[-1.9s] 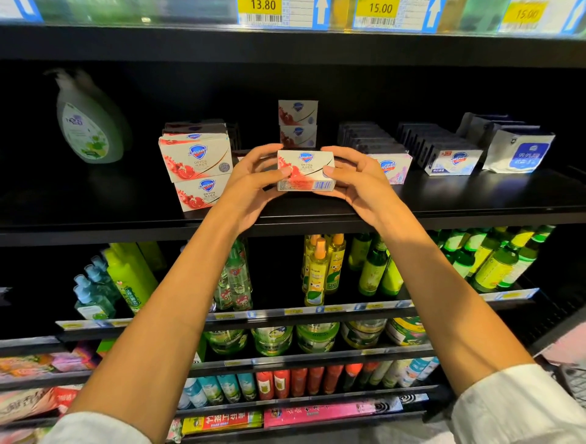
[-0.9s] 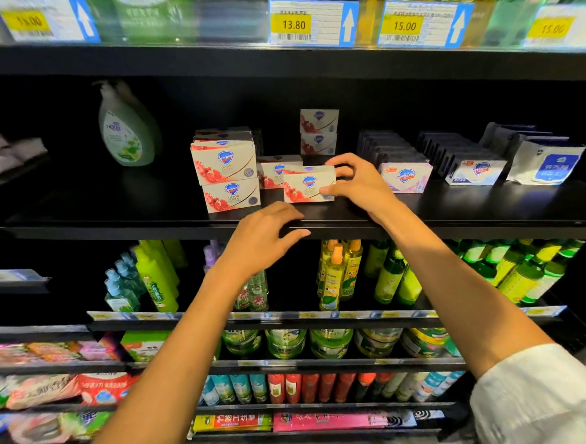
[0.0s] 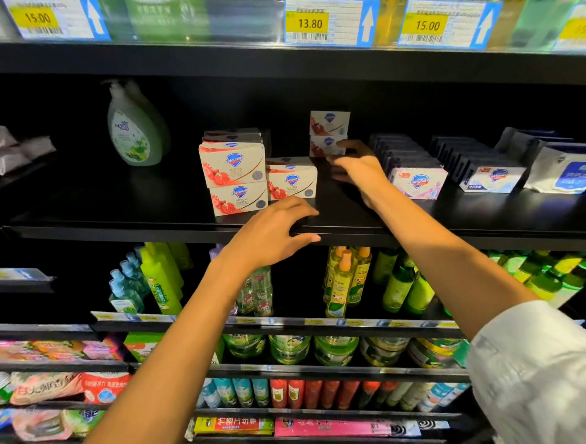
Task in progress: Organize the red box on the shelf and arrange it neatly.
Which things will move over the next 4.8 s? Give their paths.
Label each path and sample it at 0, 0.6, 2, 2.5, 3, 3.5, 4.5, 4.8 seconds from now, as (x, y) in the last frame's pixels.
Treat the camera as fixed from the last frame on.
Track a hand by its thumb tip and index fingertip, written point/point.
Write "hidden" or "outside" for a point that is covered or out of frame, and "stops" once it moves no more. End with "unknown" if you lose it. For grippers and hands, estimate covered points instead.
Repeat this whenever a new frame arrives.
white and red soap box: (330, 124) (330, 124) (345, 151) (348, 171) (340, 183) stops
left hand: (318, 235)/(316, 210) (331, 235)/(330, 210) (337, 228)/(333, 205) (326, 203)/(322, 198) (327, 179)/(325, 174) (321, 185)/(322, 173) (318, 196)/(316, 169) (322, 196)/(317, 164)
right hand: (328, 162)/(334, 150) (325, 134)/(342, 124) (352, 162)/(370, 151) (358, 182)/(363, 165) (351, 196)/(356, 171) (365, 166)/(353, 170) (362, 173)/(353, 170) (354, 185)/(355, 168)

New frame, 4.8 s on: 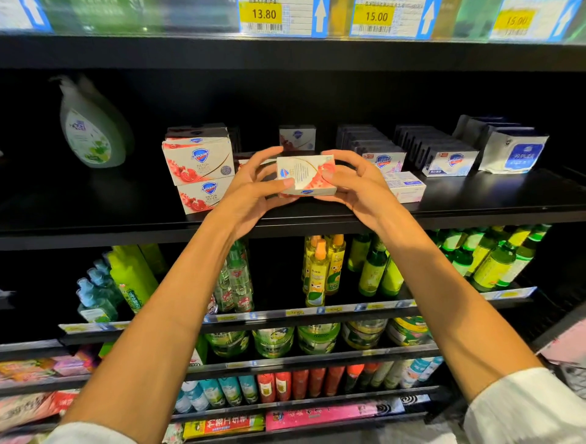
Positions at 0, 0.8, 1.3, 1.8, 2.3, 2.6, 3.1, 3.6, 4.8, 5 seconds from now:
white and red soap box: (306, 175) (306, 168) (304, 171) (302, 173) (303, 181) (283, 185) (257, 185) (263, 176) stops
left hand: (292, 186)/(286, 155) (293, 185)/(290, 159) (287, 178)/(285, 162) (289, 183)/(284, 156) (288, 189)/(274, 159) (278, 226)/(271, 216) (274, 228)/(270, 215) (305, 227)/(302, 202) stops
right hand: (323, 174)/(323, 158) (327, 167)/(319, 165) (326, 174)/(322, 158) (320, 181)/(320, 157) (319, 182)/(321, 160) (302, 191)/(304, 163) (274, 187)/(285, 153) (296, 156)/(309, 145) (292, 135)/(311, 129) (303, 137)/(323, 129)

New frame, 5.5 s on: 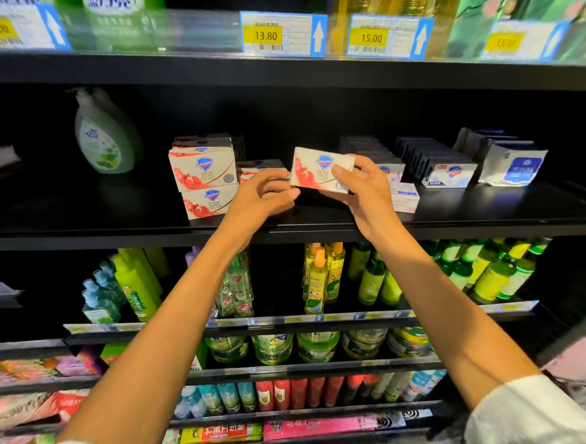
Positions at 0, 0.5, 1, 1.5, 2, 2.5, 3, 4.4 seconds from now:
white and red soap box: (322, 170) (310, 183) (309, 184) (306, 186) (306, 189) (303, 188) (312, 187) (306, 187)
left hand: (294, 195)/(290, 179) (292, 192)/(288, 175) (292, 189)/(291, 173) (290, 192)/(289, 175) (293, 193)/(289, 166) (292, 200)/(287, 171) (287, 183)/(291, 175) (289, 194)/(290, 173)
right hand: (331, 173)/(337, 166) (328, 177)/(324, 173) (328, 178)/(322, 178) (336, 166)/(319, 171) (324, 189)/(321, 168) (320, 188)/(315, 174) (322, 196)/(325, 169) (324, 190)/(323, 166)

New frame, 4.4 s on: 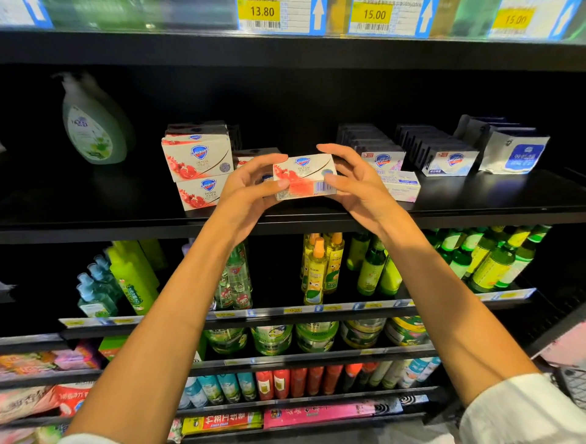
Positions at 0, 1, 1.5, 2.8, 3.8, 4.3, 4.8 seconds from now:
white and red soap box: hidden hidden (265, 181) (265, 181) (265, 181) (262, 182) (294, 129)
white and red soap box: (305, 176) (307, 178) (314, 146) (292, 136) (291, 131) stops
white and red soap box: (198, 157) (198, 157) (198, 157) (198, 157) (198, 157) (199, 154) (215, 162)
left hand: (288, 183)/(288, 161) (290, 184)/(284, 159) (296, 222)/(292, 204) (290, 223)/(290, 205) (246, 189)/(240, 183) (200, 162)/(167, 132) (202, 169)/(181, 141)
right hand: (323, 178)/(322, 154) (320, 181)/(320, 159) (318, 153)/(336, 143) (296, 141)/(310, 127) (287, 153)/(288, 158) (281, 192)/(286, 167) (319, 149)/(332, 132)

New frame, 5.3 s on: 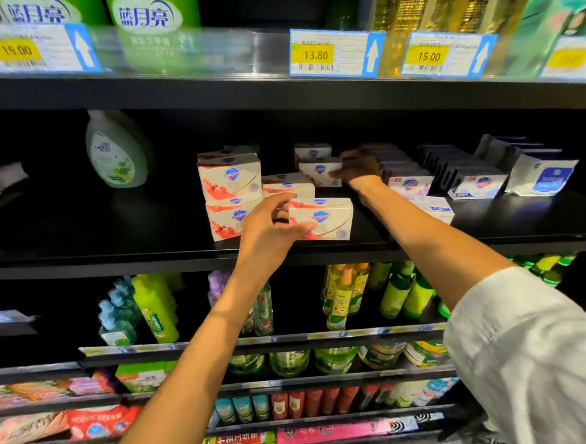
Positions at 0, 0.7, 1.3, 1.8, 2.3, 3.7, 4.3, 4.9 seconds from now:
white and red soap box: (291, 190) (291, 190) (291, 190) (291, 190) (291, 190) (291, 190) (292, 201) (336, 175)
white and red soap box: (320, 172) (322, 158) (325, 145) stops
white and red soap box: (320, 220) (325, 221) (325, 216) (337, 202) (331, 165) (316, 164) (318, 157) (318, 157)
white and red soap box: (230, 221) (230, 221) (230, 221) (230, 221) (230, 221) (230, 221) (241, 218) (271, 220)
left hand: (314, 222)/(293, 191) (317, 226)/(302, 204) (315, 222)/(300, 199) (324, 212)/(309, 183) (329, 253)/(322, 229) (293, 229)/(285, 227) (233, 226)/(215, 208) (262, 233)/(242, 210)
right hand: (329, 174)/(339, 161) (325, 169)/(334, 154) (330, 163)/(341, 156) (350, 204)/(347, 183) (335, 165)/(345, 156) (311, 176)/(321, 165) (301, 209)/(313, 186) (344, 182)/(355, 170)

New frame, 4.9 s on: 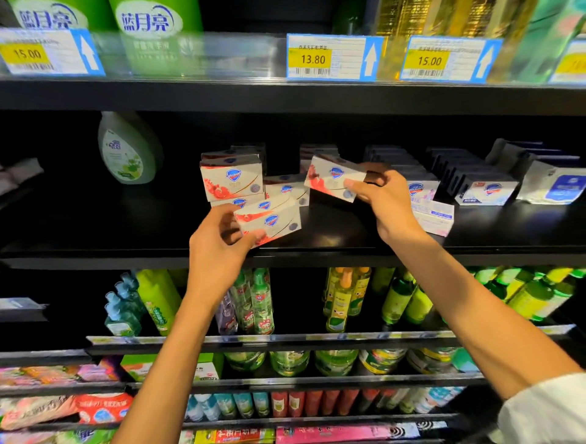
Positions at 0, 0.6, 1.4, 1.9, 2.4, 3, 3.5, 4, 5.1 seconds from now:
white and red soap box: (335, 178) (328, 181) (322, 173) (322, 166) stops
white and red soap box: (268, 221) (310, 220) (309, 220) (320, 212) (344, 194) (326, 182) (317, 181) hidden (328, 176)
white and red soap box: (287, 189) (287, 189) (287, 189) (287, 189) (287, 189) (287, 189) (287, 189) (284, 186) (336, 198)
white and red soap box: (232, 179) (232, 179) (232, 179) (232, 179) (232, 179) (232, 179) (232, 179) (232, 179) (265, 196)
left hand: (260, 233)/(242, 210) (299, 226)/(286, 207) (299, 227)/(288, 206) (306, 219)/(296, 191) (319, 254)/(312, 229) (316, 255)/(312, 228) (314, 242)/(306, 227) (224, 192)/(195, 178) (254, 209)/(235, 185)
right hand: (345, 185)/(358, 173) (340, 195)/(346, 178) (327, 188)/(348, 163) (331, 218)/(332, 195) (349, 195)/(359, 184) (329, 190)/(338, 170) (317, 186)/(318, 161) (293, 197)/(296, 175) (343, 202)/(350, 188)

